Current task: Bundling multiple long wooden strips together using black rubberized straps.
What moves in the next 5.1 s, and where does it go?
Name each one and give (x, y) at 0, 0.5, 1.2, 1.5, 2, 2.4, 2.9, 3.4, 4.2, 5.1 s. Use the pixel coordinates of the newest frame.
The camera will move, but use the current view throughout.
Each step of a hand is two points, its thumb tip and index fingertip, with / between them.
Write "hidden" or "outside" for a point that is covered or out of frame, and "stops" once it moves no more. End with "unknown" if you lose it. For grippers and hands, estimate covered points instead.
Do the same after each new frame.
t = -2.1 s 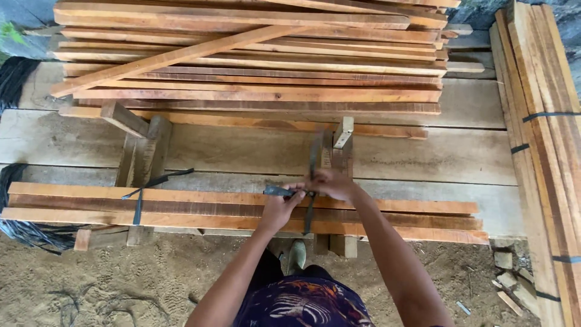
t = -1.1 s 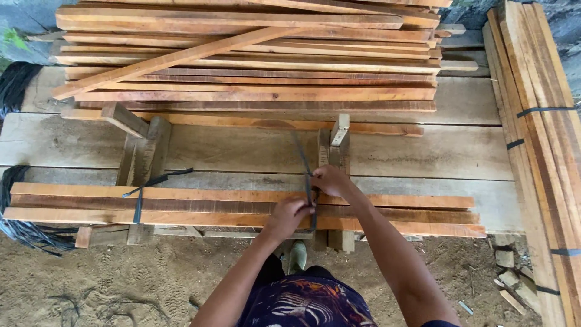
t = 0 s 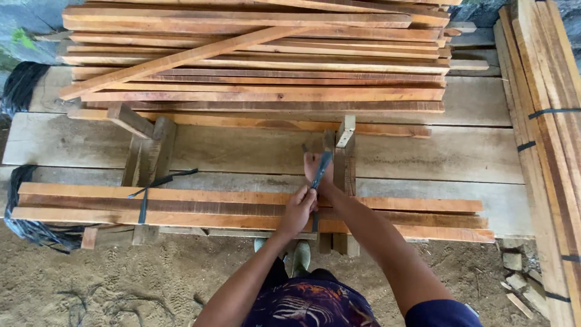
black rubber strap: (315, 195) (315, 196) (313, 200) (314, 204) (318, 203) (317, 202) (320, 200) (320, 206) (320, 205) (320, 197)
left hand: (311, 188)/(315, 200) (309, 186)/(317, 199) (303, 188)/(311, 202) (302, 182)/(310, 192) (304, 192)/(309, 202) (304, 188)/(309, 198) (311, 187)/(316, 200) (316, 196)/(325, 200) (313, 198)/(317, 212) (317, 193)/(320, 195)
right hand: (307, 152)/(312, 166) (299, 167)/(304, 177) (305, 155)/(307, 168) (326, 168)/(322, 176) (315, 167)/(313, 176) (331, 162)/(326, 168) (335, 159)/(333, 164) (304, 180)/(308, 182) (312, 158)/(317, 173) (302, 162)/(305, 173)

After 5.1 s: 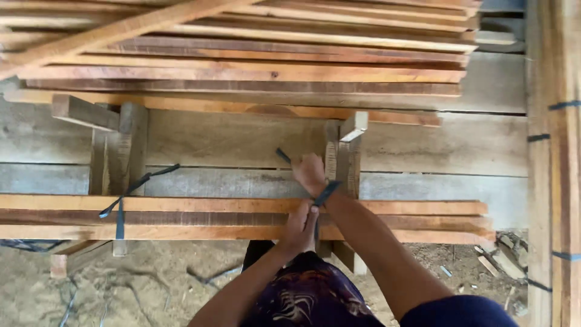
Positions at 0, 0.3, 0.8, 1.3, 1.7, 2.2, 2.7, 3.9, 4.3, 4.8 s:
black rubber strap: (318, 203) (313, 200) (314, 231) (311, 232) (313, 233) (317, 229) (317, 237) (313, 237) (318, 236) (317, 233)
left hand: (315, 206)/(318, 204) (320, 211)/(314, 199) (306, 200)/(310, 204) (298, 204)/(304, 203) (313, 219)/(307, 220) (319, 214)/(317, 219) (314, 228)/(313, 215) (318, 230)/(310, 218) (305, 231)/(299, 222) (317, 234)/(311, 226)
right hand: (297, 157)/(300, 171) (335, 142)/(334, 148) (335, 224)/(331, 226) (313, 237)/(323, 239) (317, 238)/(322, 242) (325, 239)/(314, 229) (336, 236)/(327, 207) (316, 249)/(312, 242) (321, 241)/(316, 232) (317, 235)/(313, 227)

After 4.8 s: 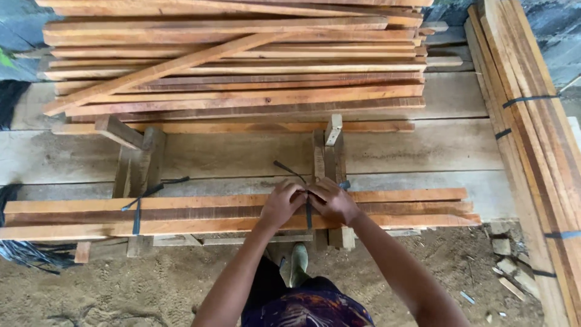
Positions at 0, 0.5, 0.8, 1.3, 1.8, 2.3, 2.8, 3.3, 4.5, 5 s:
bundle of wooden strips: (238, 213) (238, 213) (238, 213) (238, 213) (238, 213) (238, 213) (238, 213) (238, 213) (238, 213) (223, 222)
black rubber strap: (308, 193) (306, 194) (310, 194) (305, 193) (305, 194) (306, 198) (304, 195) (305, 198) (305, 198) (315, 213)
left hand: (308, 194)/(303, 190) (304, 191)/(300, 190) (300, 188)/(298, 187) (312, 194)/(300, 189) (304, 194)/(298, 193) (301, 201)/(299, 201) (304, 199)/(297, 200) (303, 197)/(299, 198) (303, 201)/(296, 210) (268, 197)/(265, 193)
right hand: (308, 195)/(305, 187) (309, 190)/(307, 188) (308, 192)/(315, 198) (305, 187)/(310, 192) (305, 195)/(304, 191) (311, 184)/(310, 182) (311, 179)/(315, 185) (309, 174)/(321, 187) (312, 174)/(314, 181) (307, 178)/(311, 181)

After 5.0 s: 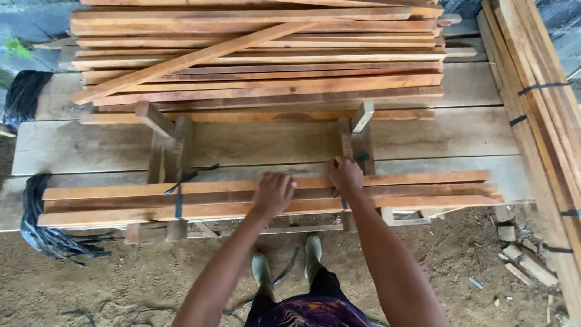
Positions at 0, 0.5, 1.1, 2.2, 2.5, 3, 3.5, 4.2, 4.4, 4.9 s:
bundle of wooden strips: (271, 197) (264, 196) (255, 199) (258, 160) (253, 159) (267, 157) (263, 155) (262, 158) (259, 157) (268, 155)
black rubber strap: (343, 195) (351, 156) (353, 159) (326, 138) (321, 136) (346, 150) (345, 154) (346, 154) (344, 151) (345, 149)
left hand: (295, 181)/(291, 177) (223, 198)/(207, 174) (231, 217)/(213, 177) (226, 162)/(212, 158) (220, 151)/(207, 152) (237, 175)/(230, 145) (236, 171)/(226, 141) stops
right hand: (331, 164)/(333, 166) (308, 206)/(320, 169) (307, 211)/(321, 171) (308, 159)/(320, 149) (301, 156)/(315, 147) (283, 175)/(288, 144) (282, 173)/(298, 147) stops

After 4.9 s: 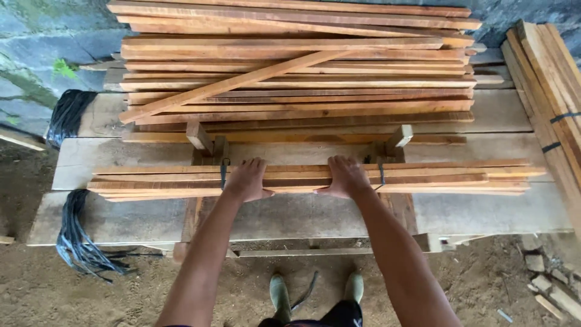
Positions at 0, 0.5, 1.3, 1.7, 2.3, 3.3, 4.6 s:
bundle of wooden strips: (310, 179) (301, 179) (295, 182) (297, 181) (297, 179) (322, 177) (312, 176)
black rubber strap: (381, 174) (368, 170) (363, 181) (363, 180) (365, 178) hidden (393, 170)
left hand: (270, 196)/(263, 167) (287, 195)/(276, 168) (367, 196)/(365, 165) (366, 195)/(364, 165) (369, 193)/(368, 163) (267, 193)/(263, 163) (276, 195)/(261, 164)
right hand: (319, 194)/(331, 168) (332, 193)/(319, 164) (428, 197)/(431, 168) (428, 196)/(433, 170) (428, 196)/(432, 167) (346, 200)/(355, 156) (325, 191)/(332, 169)

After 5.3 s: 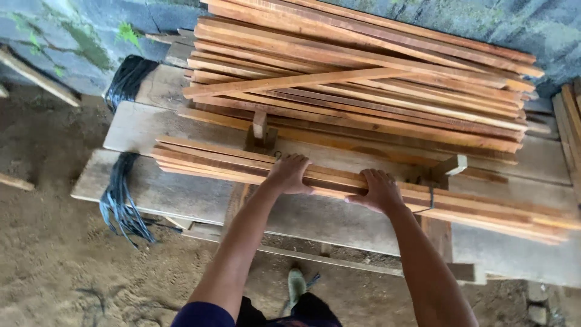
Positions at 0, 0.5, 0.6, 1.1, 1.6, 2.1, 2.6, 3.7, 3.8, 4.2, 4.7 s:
bundle of wooden strips: (345, 185) (354, 196) (352, 194) (342, 193) (353, 201) (346, 197) (352, 197) (355, 197) (355, 201) (364, 211) (359, 204)
black rubber strap: (431, 197) (428, 206) (425, 205) (413, 201) (413, 210) (408, 206) (408, 204) (431, 212) (434, 216) (442, 224) (434, 215)
left hand: (313, 194)/(309, 163) (230, 182)/(225, 150) (219, 182)/(209, 151) (214, 178)/(207, 151) (171, 156)/(182, 154) (160, 148)/(174, 143) (171, 149)/(180, 146) (229, 162)/(226, 155) (231, 165)/(228, 155) (290, 213)/(293, 176) (312, 212)/(315, 180)
right hand: (348, 201)/(362, 177) (270, 193)/(290, 167) (266, 193)/(285, 168) (265, 193)/(283, 168) (228, 191)/(239, 163) (220, 188)/(239, 162) (220, 188)/(239, 162) (270, 197)/(267, 162) (287, 202)/(284, 167) (346, 220)/(347, 188) (375, 223)/(384, 193)

